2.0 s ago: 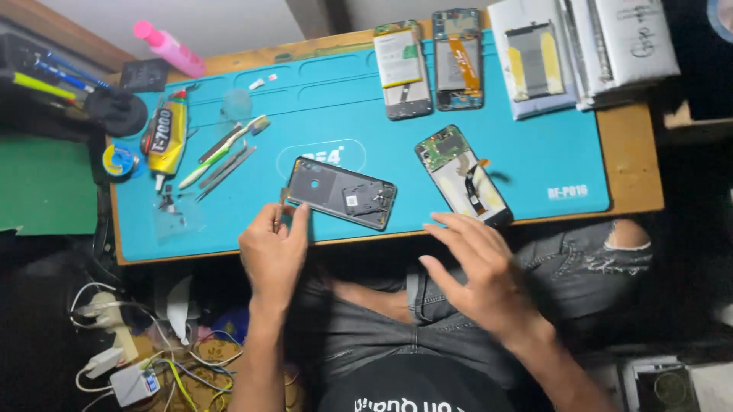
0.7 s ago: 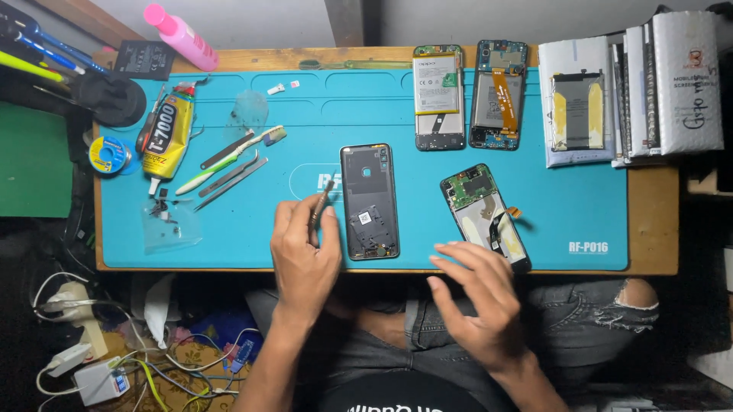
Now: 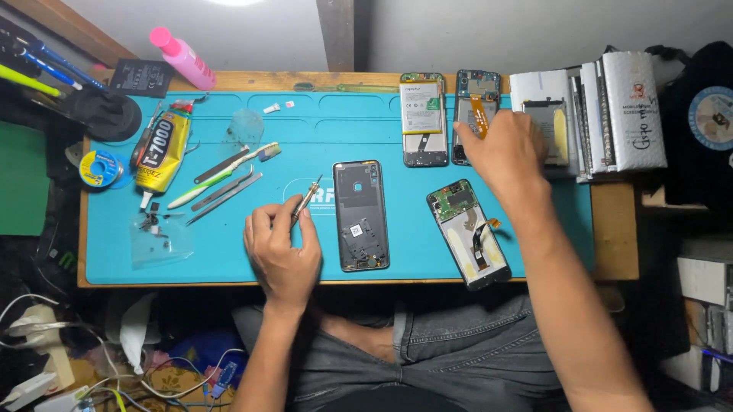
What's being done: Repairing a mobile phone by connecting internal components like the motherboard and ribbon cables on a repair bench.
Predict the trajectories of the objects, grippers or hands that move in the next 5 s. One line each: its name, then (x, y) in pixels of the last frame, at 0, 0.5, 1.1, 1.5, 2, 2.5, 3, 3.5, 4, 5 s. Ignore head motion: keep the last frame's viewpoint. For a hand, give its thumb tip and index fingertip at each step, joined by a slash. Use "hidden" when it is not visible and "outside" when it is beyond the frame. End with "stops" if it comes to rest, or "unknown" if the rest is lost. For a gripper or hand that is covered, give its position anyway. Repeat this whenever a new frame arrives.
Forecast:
black phone back cover: (361, 215) (361, 215) (361, 215) (361, 215) (361, 215) (361, 215) (361, 215) (361, 215) (361, 215) (378, 217)
small metal screwdriver: (304, 204) (301, 206) (298, 220) (298, 220) (298, 220) (298, 220) (298, 220) (298, 220) (298, 220) (364, 240)
opened phone with green motherboard: (468, 233) (468, 233) (468, 233) (468, 233) (468, 233) (468, 233) (468, 233) (468, 233) (468, 233) (483, 234)
opened phone with blue motherboard and orange ribbon cable: (476, 114) (469, 112) (440, 219) (393, 295) (392, 312) (395, 318) (482, 131) (477, 114) stops
left hand: (303, 209)/(301, 197) (302, 213)/(298, 203) (336, 240)/(332, 231) (400, 291)/(399, 271) (392, 305)/(395, 289) (382, 312)/(380, 300) (319, 316)/(322, 307) (322, 308)/(324, 300) (312, 256)/(305, 243) (352, 254)/(347, 232)
right hand: (465, 128)/(497, 128) (461, 127)/(502, 98) (454, 220)/(456, 180) (411, 311)/(412, 251) (407, 328)/(408, 264) (406, 332)/(400, 274) (483, 143)/(504, 100) (468, 124)/(503, 84) (486, 153)/(517, 114) (477, 267)/(508, 228)

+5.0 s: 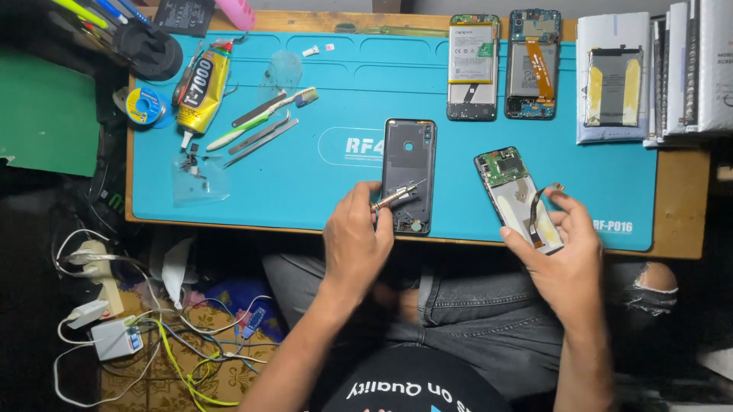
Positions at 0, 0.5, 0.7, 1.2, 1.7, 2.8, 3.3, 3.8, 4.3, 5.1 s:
black phone back cover: (408, 176) (420, 190) (421, 189) (411, 188) stops
small metal screwdriver: (393, 199) (388, 203) (385, 205) (398, 215) (451, 277) (438, 213) (396, 190) (381, 175) (374, 167) (367, 174)
opened phone with green motherboard: (519, 204) (550, 240) (509, 217) (462, 230) (496, 190) (470, 126) (539, 124) (510, 148) (518, 149) (531, 131)
left hand: (379, 212)/(376, 188) (386, 219)/(388, 199) (378, 220)/(391, 205) (398, 233)/(408, 209) (443, 286)/(448, 275) (437, 219)/(446, 211) (406, 198)/(398, 185) (381, 181)/(376, 181) (374, 172)/(372, 180) (372, 180)/(368, 181)
right hand: (509, 237)/(549, 198) (583, 304)/(547, 200) (518, 279)/(514, 197) (470, 239)/(474, 187) (538, 185)/(482, 159) (501, 135)/(467, 104) (568, 139)/(535, 92) (538, 157)/(505, 128) (539, 174)/(512, 113) (551, 151)/(535, 97)

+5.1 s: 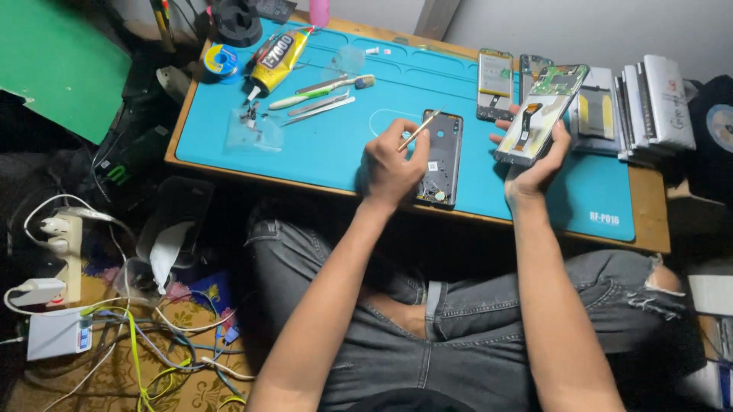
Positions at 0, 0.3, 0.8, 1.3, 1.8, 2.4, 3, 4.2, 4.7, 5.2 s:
small metal screwdriver: (416, 134) (437, 139) (472, 143) (469, 143) (473, 143) (469, 144) (461, 151) stops
opened phone with green motherboard: (541, 117) (515, 93) (494, 92) (495, 94) (493, 94) (488, 93) (483, 97) stops
left hand: (423, 135)/(418, 138) (439, 144)/(442, 140) (465, 149)/(471, 140) (462, 149)/(470, 139) (462, 146)/(472, 139) (460, 142)/(462, 151) (469, 157)/(465, 145) (462, 150)/(460, 148) stops
right hand: (563, 118)/(539, 99) (544, 95)/(509, 77) (521, 92)/(482, 83) (519, 95)/(487, 81) (512, 97)/(490, 82) (505, 96)/(485, 80) (497, 98)/(485, 78) stops

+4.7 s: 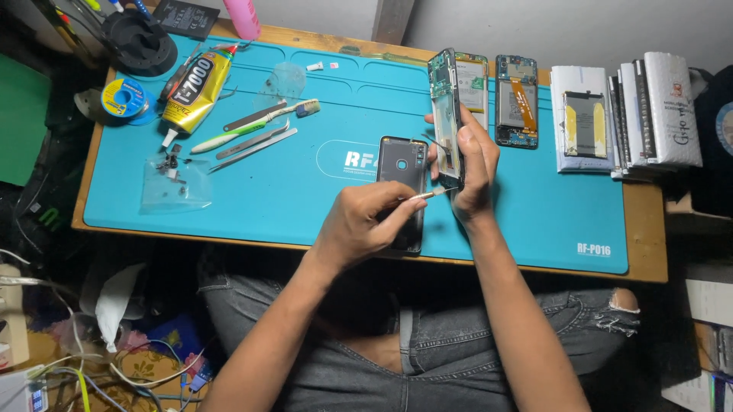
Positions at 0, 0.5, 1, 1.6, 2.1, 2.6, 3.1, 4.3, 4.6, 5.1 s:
small metal screwdriver: (419, 198) (420, 198) (421, 198) (418, 191) (409, 182) (401, 173) (439, 191) (426, 196) stops
opened phone with green motherboard: (447, 119) (445, 119) (446, 120) (456, 113) (472, 109) (475, 110) (461, 115) (443, 118) stops
left hand: (420, 201)/(416, 202) (421, 203)/(415, 200) (421, 203)/(419, 199) (417, 196)/(424, 179) (398, 187)/(396, 188) (402, 173)/(416, 158) (420, 191)/(441, 179) (420, 199)/(419, 189) (418, 201)/(428, 182) (419, 201)/(424, 183)
right hand: (464, 128)/(448, 98) (462, 129)/(448, 97) (462, 128)/(446, 97) (477, 123)/(451, 99) (496, 119)/(465, 94) (498, 121)/(465, 96) (484, 124)/(447, 107) (464, 136)/(440, 98) stops

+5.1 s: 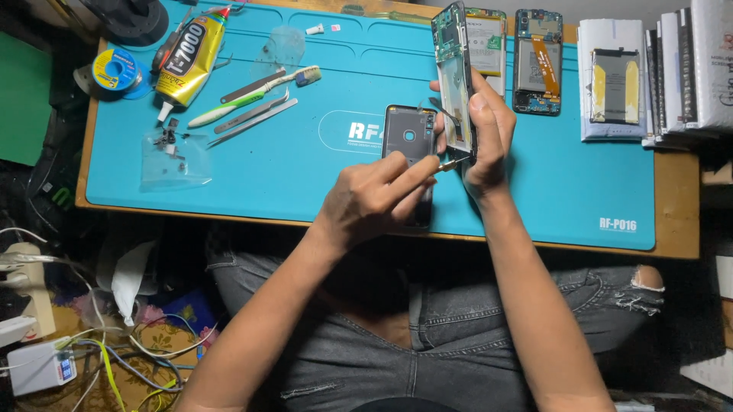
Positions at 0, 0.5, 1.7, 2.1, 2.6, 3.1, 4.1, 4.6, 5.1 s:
small metal screwdriver: (435, 169) (435, 169) (401, 167) (405, 166) (411, 166) (432, 164) stops
opened phone with green motherboard: (455, 81) (454, 83) (490, 76) (489, 78) (477, 76) (463, 79) (453, 82) stops
left hand: (426, 176)/(430, 156) (425, 175)/(432, 159) (403, 173)/(407, 142) (397, 166)/(409, 138) (407, 169)/(414, 153) (413, 175)/(428, 157) (413, 175)/(420, 162) (406, 181)/(425, 162) (417, 176)/(424, 154)
right hand: (477, 103)/(456, 57) (475, 104)/(457, 57) (520, 93)/(475, 63) (519, 96)/(473, 62) (514, 95)/(466, 58) (493, 99)/(450, 69) (478, 107)/(450, 61) stops

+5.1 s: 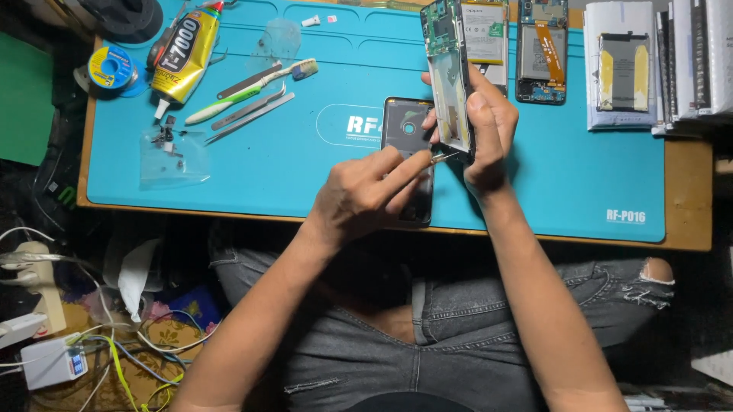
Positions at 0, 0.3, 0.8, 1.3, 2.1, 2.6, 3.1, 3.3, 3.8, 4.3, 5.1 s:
opened phone with green motherboard: (448, 77) (449, 77) (450, 79) (449, 80) (446, 82) (447, 83) (497, 68) (494, 65) (484, 67) (475, 70) (467, 70)
left hand: (417, 175)/(424, 152) (416, 171)/(420, 157) (419, 173)/(419, 158) (419, 171)/(419, 164) (415, 170)/(413, 168) (414, 169)/(421, 164) (411, 164)/(418, 130) (404, 155)/(401, 149) (400, 154)/(406, 135) (406, 159)/(431, 142) (406, 160)/(428, 145)
right hand: (473, 103)/(448, 53) (472, 104)/(448, 54) (473, 104)/(452, 53) (471, 97)/(450, 54) (467, 99)/(448, 56) (470, 97)/(448, 59) (533, 77)/(482, 47) (529, 75)/(472, 56) (521, 75)/(464, 55) (511, 84)/(457, 54) (499, 88)/(451, 62)

